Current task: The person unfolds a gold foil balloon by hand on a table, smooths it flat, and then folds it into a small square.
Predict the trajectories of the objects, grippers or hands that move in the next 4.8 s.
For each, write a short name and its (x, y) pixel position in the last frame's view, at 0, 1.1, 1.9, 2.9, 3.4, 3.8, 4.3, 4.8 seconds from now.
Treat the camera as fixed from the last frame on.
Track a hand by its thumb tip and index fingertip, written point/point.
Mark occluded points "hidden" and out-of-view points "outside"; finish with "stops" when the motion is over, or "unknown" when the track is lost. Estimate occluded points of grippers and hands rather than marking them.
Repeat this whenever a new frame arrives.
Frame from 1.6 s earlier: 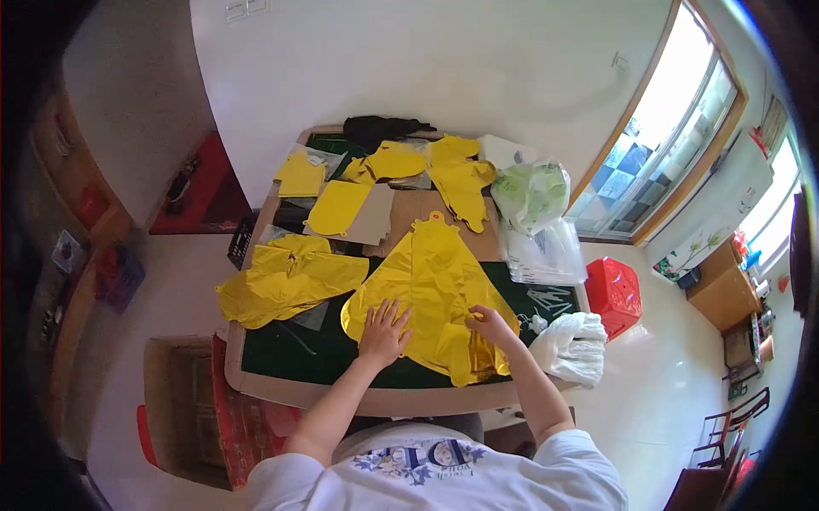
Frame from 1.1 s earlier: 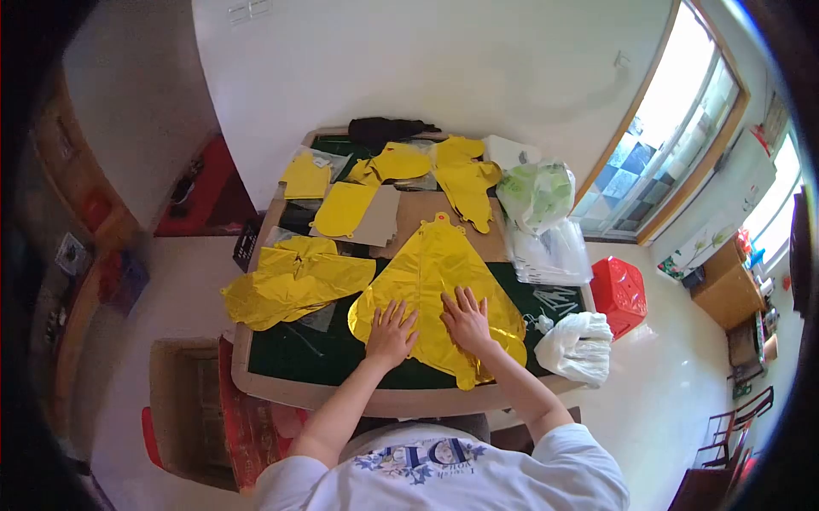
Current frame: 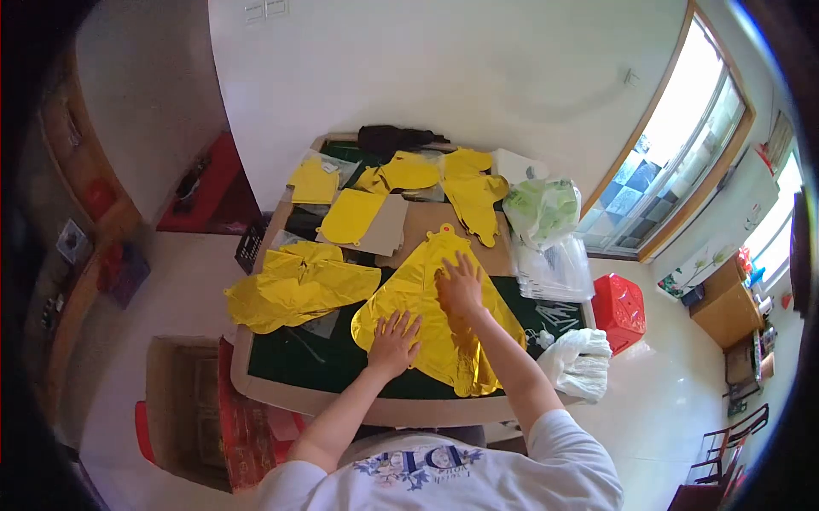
right hand: (445, 275)/(450, 257) (484, 312)/(480, 295) (471, 355)/(467, 339) (486, 299)/(498, 293) (474, 313)/(475, 301) (464, 312)/(463, 297) (465, 311)/(465, 299) (510, 350)/(515, 342)

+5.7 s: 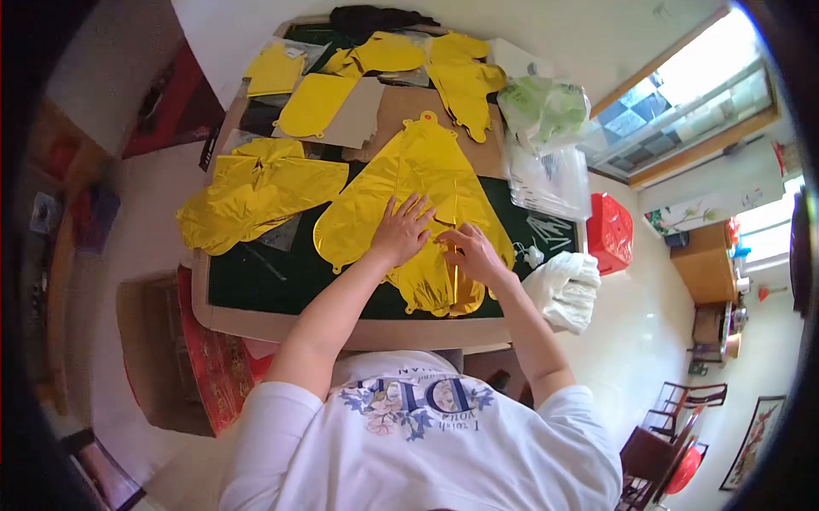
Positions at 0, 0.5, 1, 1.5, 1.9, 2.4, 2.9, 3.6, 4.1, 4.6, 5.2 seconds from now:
right hand: (449, 252)/(443, 239) (445, 241)/(451, 238) (472, 270)/(471, 253) (457, 275)/(448, 255) (442, 241)/(446, 237) (461, 256)/(457, 245) (444, 291)/(444, 265) (469, 299)/(479, 302) (458, 307)/(451, 287) (459, 288)/(443, 273) (445, 297)/(431, 277)

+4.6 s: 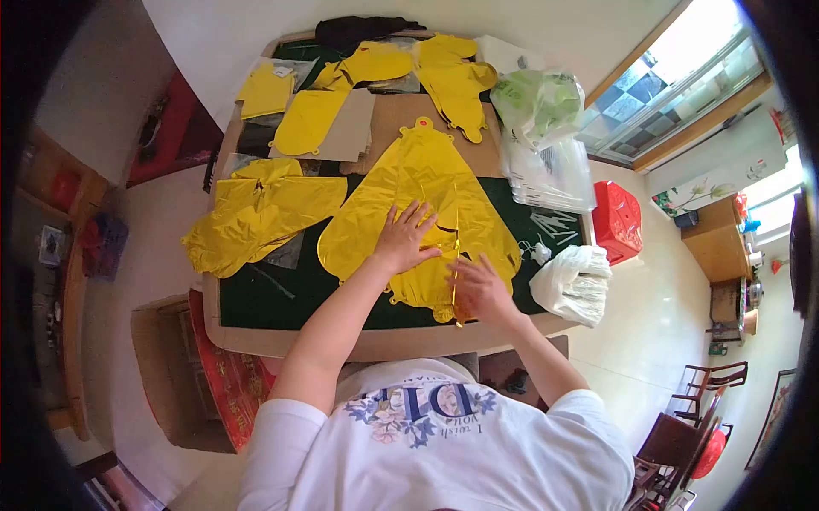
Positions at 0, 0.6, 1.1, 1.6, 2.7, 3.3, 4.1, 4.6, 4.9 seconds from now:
right hand: (465, 292)/(448, 279) (452, 302)/(437, 283) (477, 283)/(486, 283) (455, 303)/(448, 279) (452, 231)/(453, 213) (453, 208)/(456, 190) (475, 282)/(455, 259) (492, 291)/(483, 277) (504, 240)/(519, 231)

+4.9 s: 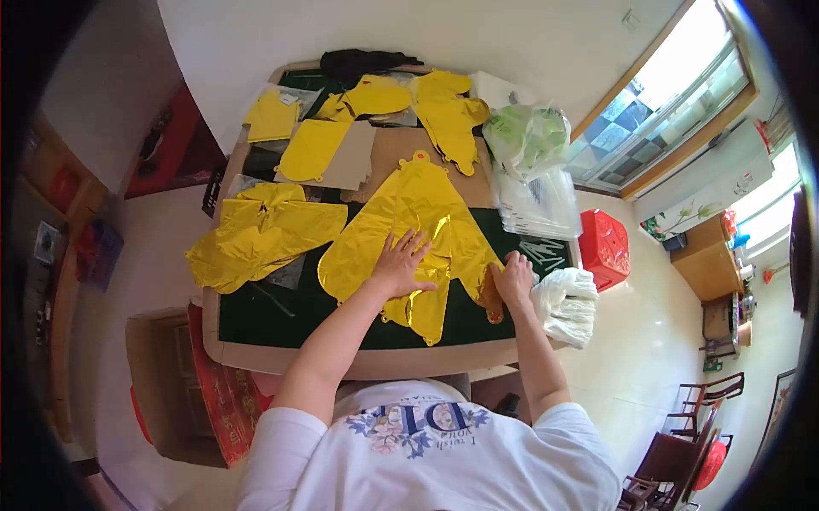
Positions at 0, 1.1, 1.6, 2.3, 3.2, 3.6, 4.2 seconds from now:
large gold foil balloon: (412, 245) (401, 242) stops
left hand: (434, 288)/(427, 241) (428, 283)/(426, 241) (417, 287)/(426, 242) (422, 288)/(425, 242) (422, 279)/(428, 248) stops
right hand: (494, 266)/(509, 258) (447, 228)/(450, 209) (428, 242)/(429, 233) (441, 221)/(447, 201) (438, 208)/(449, 190) (439, 218)/(448, 198) (438, 238)/(444, 218)

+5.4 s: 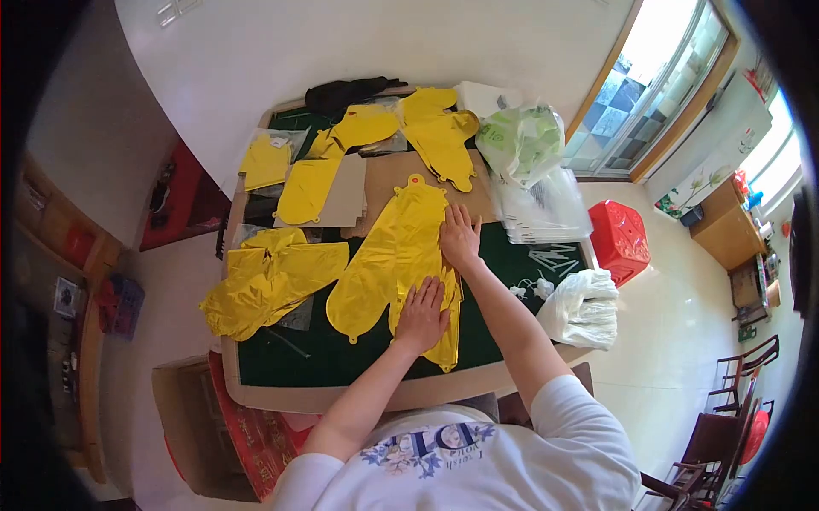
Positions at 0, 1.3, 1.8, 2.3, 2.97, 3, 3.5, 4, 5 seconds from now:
left hand: (448, 311)/(441, 284) (427, 285)/(415, 261) (450, 318)/(444, 290) (449, 317)/(444, 290) (449, 314)/(442, 287) (448, 313)/(442, 286) (455, 321)/(456, 295) stops
right hand: (443, 224)/(449, 206) (449, 223)/(450, 213) (447, 223)/(450, 208) (458, 217)/(462, 202) (455, 254)/(449, 238) (455, 254)/(449, 237) (454, 254)/(450, 238) (453, 255)/(451, 238) (452, 248)/(450, 230)

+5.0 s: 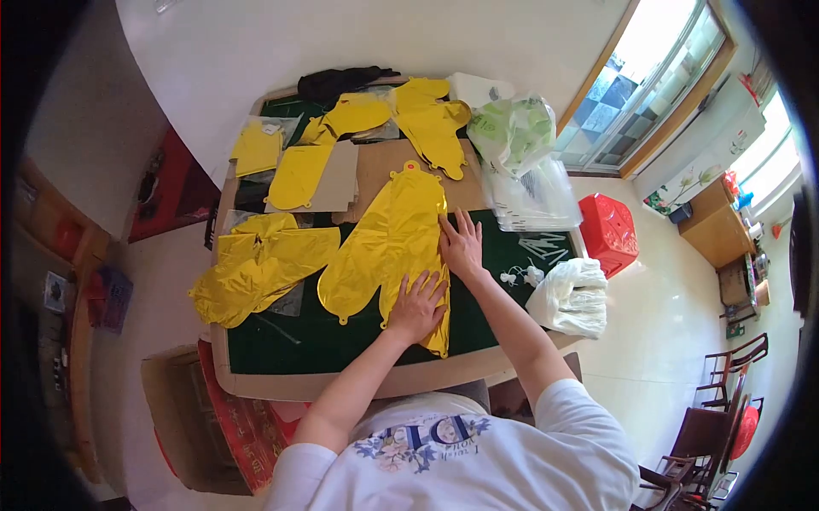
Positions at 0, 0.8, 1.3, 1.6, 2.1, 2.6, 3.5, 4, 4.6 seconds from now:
large gold foil balloon: (394, 254) (395, 254) (395, 256) (395, 255) (394, 255) (395, 254) (396, 257) (396, 260) (412, 256)
left hand: (445, 307)/(445, 283) (443, 305)/(444, 282) (440, 301)/(444, 283) (439, 301)/(444, 283) (438, 300)/(443, 282) (440, 301)/(443, 283) (423, 310)/(425, 292) (344, 282)/(327, 269) (413, 276)/(410, 276)
right hand: (443, 234)/(442, 217) (450, 232)/(456, 211) (455, 327)/(440, 310) (453, 326)/(441, 309) (462, 317)/(447, 301) (451, 294)/(445, 274) (435, 270)/(432, 254) (428, 274)/(428, 256) (429, 274)/(429, 256)

